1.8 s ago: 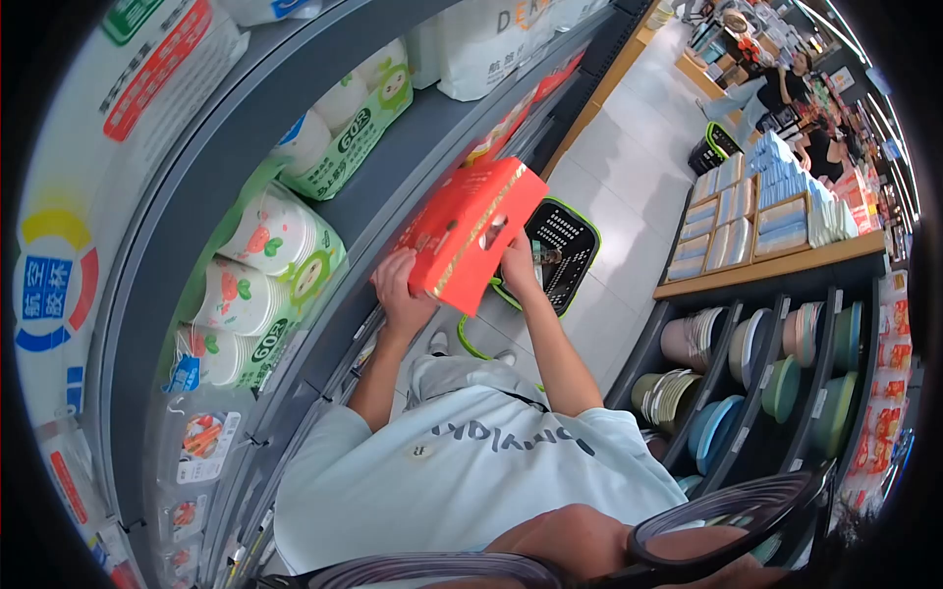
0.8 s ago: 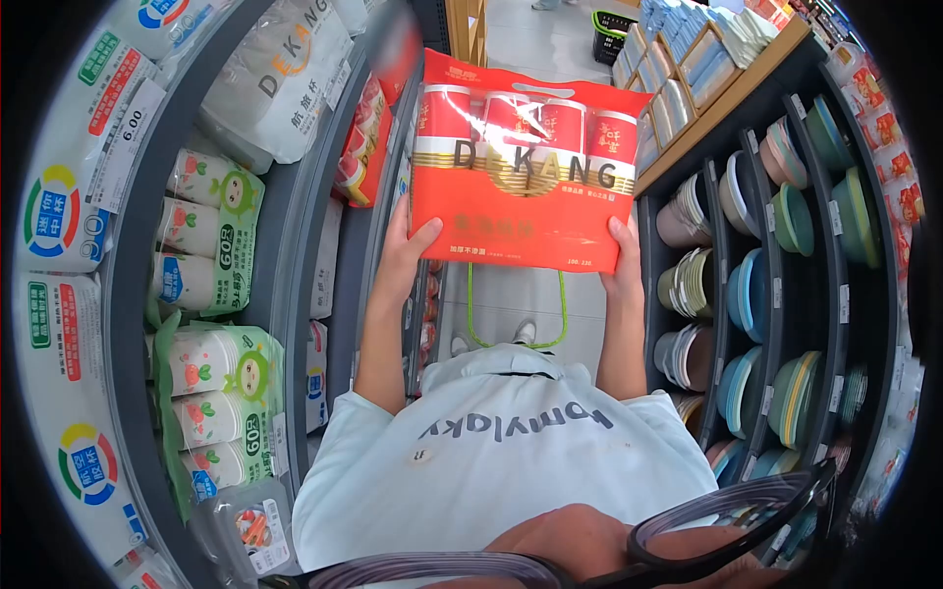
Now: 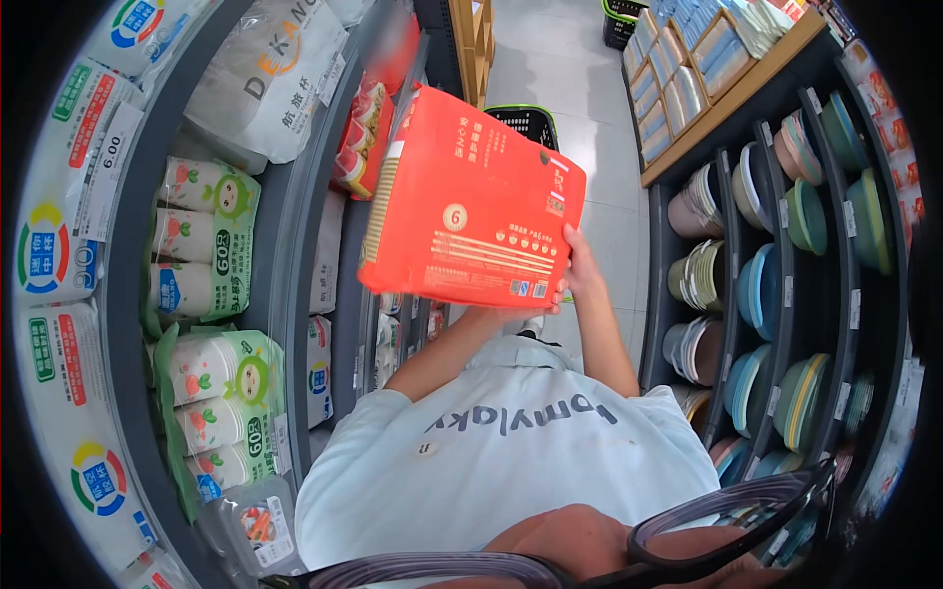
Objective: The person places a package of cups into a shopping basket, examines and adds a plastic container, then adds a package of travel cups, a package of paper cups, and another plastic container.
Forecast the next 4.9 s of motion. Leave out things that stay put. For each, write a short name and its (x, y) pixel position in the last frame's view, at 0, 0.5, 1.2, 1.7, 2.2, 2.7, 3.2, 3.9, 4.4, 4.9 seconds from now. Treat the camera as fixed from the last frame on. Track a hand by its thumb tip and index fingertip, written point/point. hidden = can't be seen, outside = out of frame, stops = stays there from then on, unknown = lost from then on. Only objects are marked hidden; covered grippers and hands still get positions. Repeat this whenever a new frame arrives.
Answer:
red package of paper cups: (474, 203) (516, 208) (488, 214) (555, 211) (549, 146) (531, 162) (512, 234) stops
black and green wheeled shopping basket: (523, 127) (523, 127) (523, 127) (523, 127) (521, 125) (515, 131) (512, 132) (493, 200) (501, 265) (531, 316)
left hand: (509, 240)/(564, 260) (408, 222)/(447, 212) (416, 246)/(420, 219) (508, 240)/(513, 222) (544, 297)/(534, 285) (539, 288)/(531, 275) (529, 286)/(521, 284) (478, 338)/(469, 336) (506, 383)/(491, 375) (520, 440)/(517, 434)
right hand: (569, 225)/(545, 216) (595, 219)/(585, 202) (586, 209)/(567, 196) (605, 181)/(601, 180) (568, 147)/(567, 151) (511, 170)/(509, 169) (529, 226)/(531, 218) (494, 342)/(509, 340) (525, 381)/(537, 374) (558, 438)/(563, 430)

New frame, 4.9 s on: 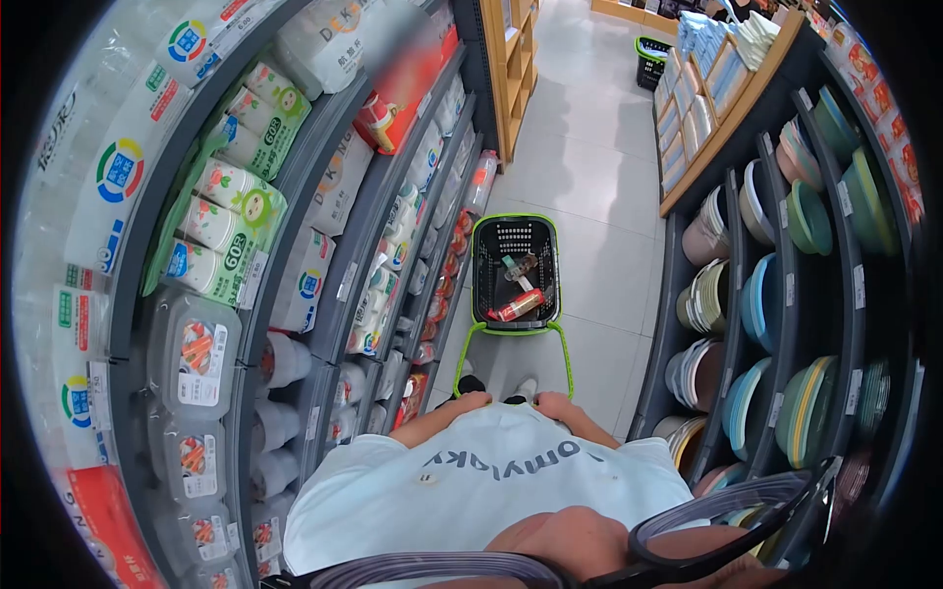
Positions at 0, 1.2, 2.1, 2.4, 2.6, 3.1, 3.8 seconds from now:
black and green wheeled shopping basket: (516, 274) (429, 366) (438, 439) (423, 443) (403, 454) (350, 497) (350, 497)
stack of round clear plastic containers: (284, 359) (284, 359) (284, 359) (284, 359) (284, 359) (299, 417) (310, 418)
left hand: (490, 409)/(489, 405) (411, 462)/(406, 450) (429, 522)/(426, 513) (409, 521)/(408, 511) (399, 523)/(397, 512) (339, 491)/(337, 483) (286, 504)/(273, 488)
right hand: (529, 409)/(537, 406) (435, 459)/(449, 461) (463, 519)/(473, 521) (440, 513)/(452, 513) (373, 491)/(385, 488) (264, 423)/(275, 409) (313, 444)/(303, 432)

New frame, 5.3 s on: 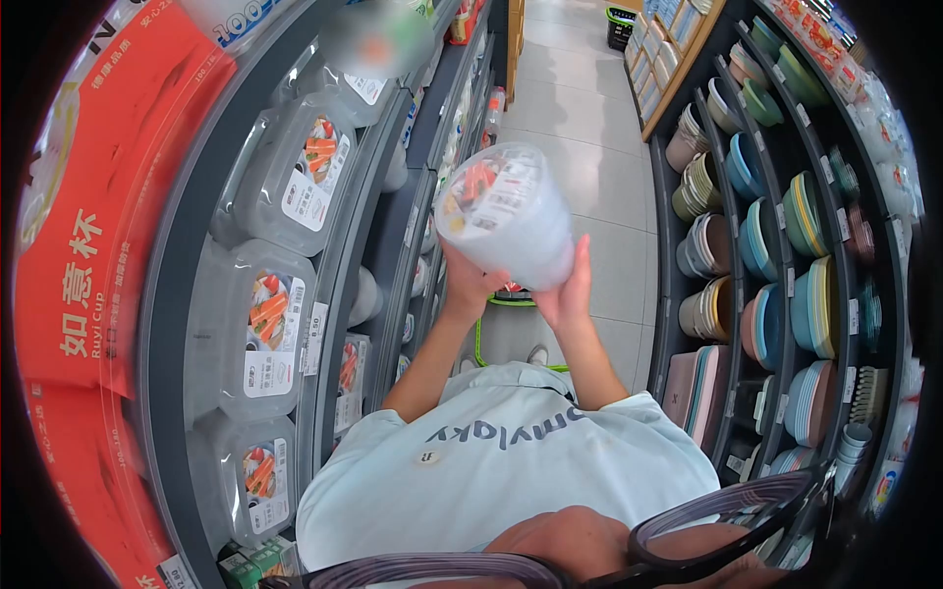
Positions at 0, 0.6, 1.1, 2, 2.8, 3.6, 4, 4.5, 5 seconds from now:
black and green wheeled shopping basket: (510, 293) (510, 293) (510, 293) (510, 293) (523, 227) (523, 228) (528, 217) (539, 191) (540, 191)
stack of round clear plastic containers: (505, 216) (556, 266) (516, 240) (518, 285) (534, 273) (512, 243) (526, 177) stops
left hand: (512, 273)/(452, 204) (541, 318)/(500, 224) (459, 256)/(441, 206) (480, 252)/(489, 206) (517, 368)/(505, 376) (535, 348)/(524, 357) (534, 335)/(524, 348) (550, 304)/(527, 314) (542, 294)/(520, 297)
right hand: (591, 235)/(552, 209) (582, 247)/(550, 226) (589, 260)/(567, 215) (560, 258)/(529, 249) (561, 269)/(551, 279) (512, 258)/(515, 241) (536, 301)/(538, 298) (569, 312)/(576, 317) (576, 302)/(576, 302)

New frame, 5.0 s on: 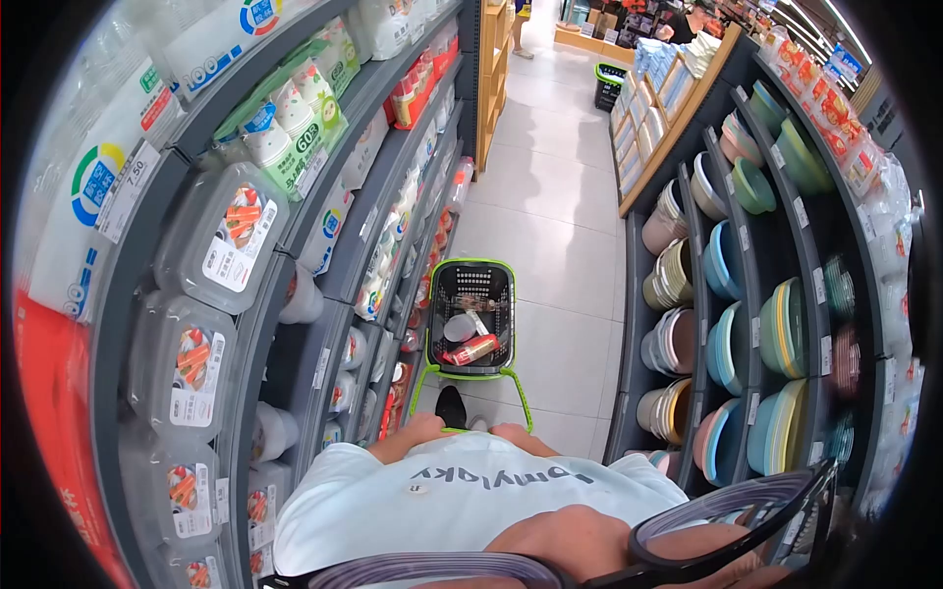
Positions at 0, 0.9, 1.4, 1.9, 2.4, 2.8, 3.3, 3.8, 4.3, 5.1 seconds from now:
black and green wheeled shopping basket: (471, 317) (479, 233) (508, 200) (530, 185) (538, 168) (535, 149) (524, 124) (529, 116) (540, 95) (546, 80)
left hand: (456, 437)/(436, 433) (456, 340)/(439, 340) (491, 288)/(469, 287) (519, 265)/(497, 270) (530, 237)/(510, 240) (516, 211)/(501, 217) (502, 170)/(489, 177) (507, 164)/(493, 170) (538, 136)/(522, 143) (549, 111)/(536, 120)
right hand: (493, 444)/(495, 440) (475, 341)/(491, 344) (514, 294)/(526, 302) (544, 268)/(551, 275) (551, 243)/(560, 252) (549, 222)/(550, 225) (528, 188)/(532, 191) (532, 177)/(535, 180) (555, 147)/(561, 154) (565, 116)/(571, 127)

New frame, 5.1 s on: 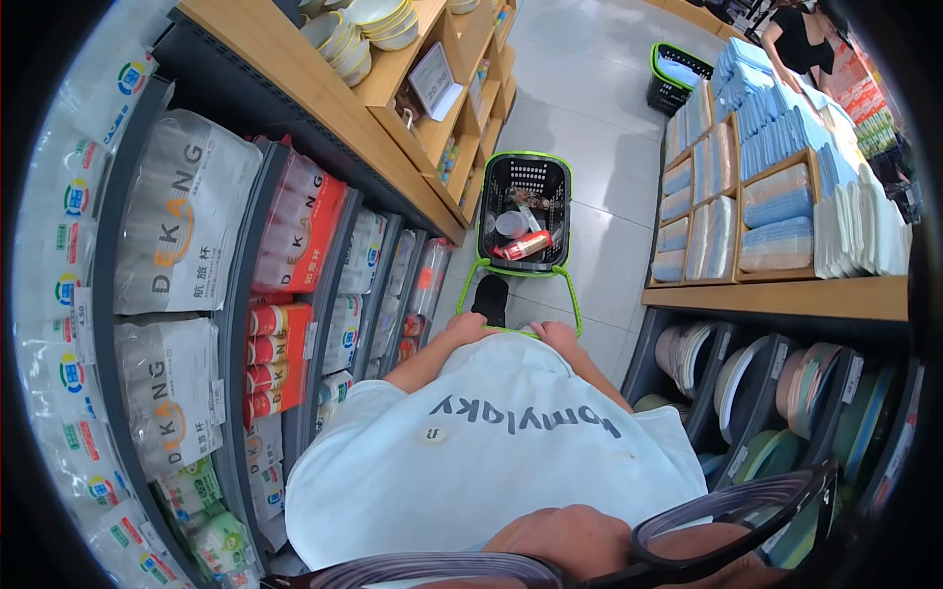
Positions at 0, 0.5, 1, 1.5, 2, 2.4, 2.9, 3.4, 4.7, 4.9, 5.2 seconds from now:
black and green wheeled shopping basket: (525, 214) (508, 159) (518, 137) (525, 137) (527, 133) (527, 134) (527, 109) (515, 123) (449, 89) stops
pack of small plastic boxes with colorful lids: hidden hidden hidden (450, 151) (444, 157) (446, 151) (496, 145) (493, 123) (478, 151) (464, 149) (473, 156)
left hand: (500, 333)/(482, 330) (491, 262)/(479, 267) (495, 227)/(482, 239) (449, 149)/(458, 161) (432, 156)/(445, 162) (432, 151)/(444, 156) (483, 153)/(502, 155) (459, 128)/(512, 142) (448, 157)/(447, 109) (441, 151)/(438, 112) (448, 149)/(455, 123)
right hand: (533, 326)/(543, 335) (538, 270)/(551, 285) (528, 261)/(540, 267) (540, 268)/(553, 278) (534, 266)/(545, 276) (534, 268)/(543, 279) (529, 229)/(545, 246) (516, 248)/(524, 262) (535, 140)/(501, 140) (510, 146)/(483, 145) (506, 163)/(492, 154)

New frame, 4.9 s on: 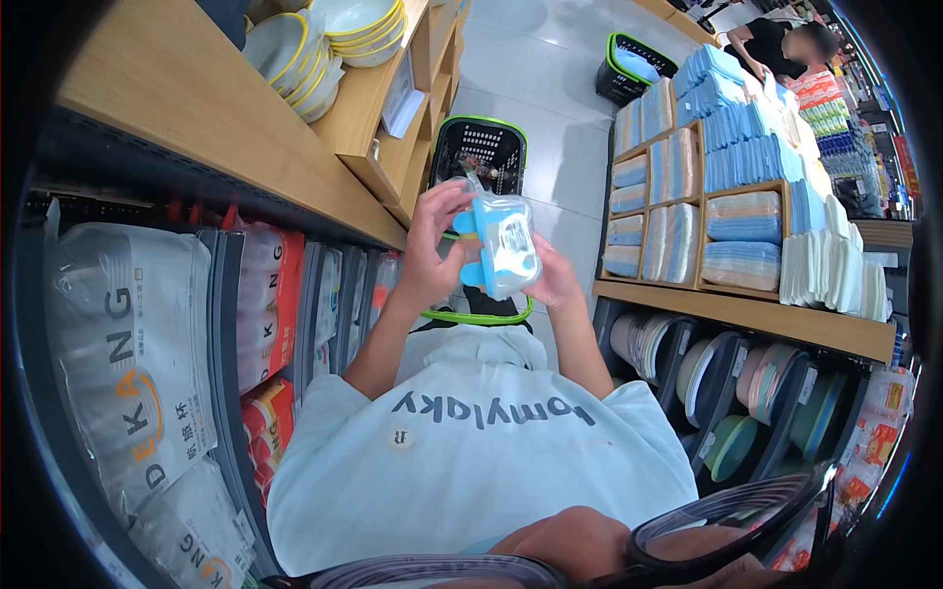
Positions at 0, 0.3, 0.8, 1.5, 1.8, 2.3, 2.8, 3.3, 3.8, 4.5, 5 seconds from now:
black and green wheeled shopping basket: (479, 162) (479, 162) (483, 152) (502, 143) (506, 142) (493, 147) (504, 159) (476, 241) (463, 353) (481, 425) (445, 464)
pack of small plastic boxes with colorful lids: (497, 243) (501, 245) (510, 222) (519, 220) (508, 223) (494, 201) (475, 210) stops
left hand: (464, 242)/(463, 193) (468, 235)/(478, 202) (465, 286)/(457, 283) (496, 291)/(473, 293) (516, 271)/(491, 277) (522, 279)/(500, 283) (523, 315)/(497, 318) (463, 375)/(445, 370) (448, 441)/(432, 429) (458, 494)/(447, 486) (430, 512)/(421, 501)
right hand: (547, 237)/(501, 219) (537, 252)/(506, 223) (538, 235)/(511, 214) (526, 213)/(521, 216) (508, 214)/(515, 221) (495, 197)/(504, 208) (494, 259)/(499, 260) (482, 376)/(493, 372) (479, 445)/(478, 436) (487, 493)/(493, 485) (455, 510)/(462, 502)

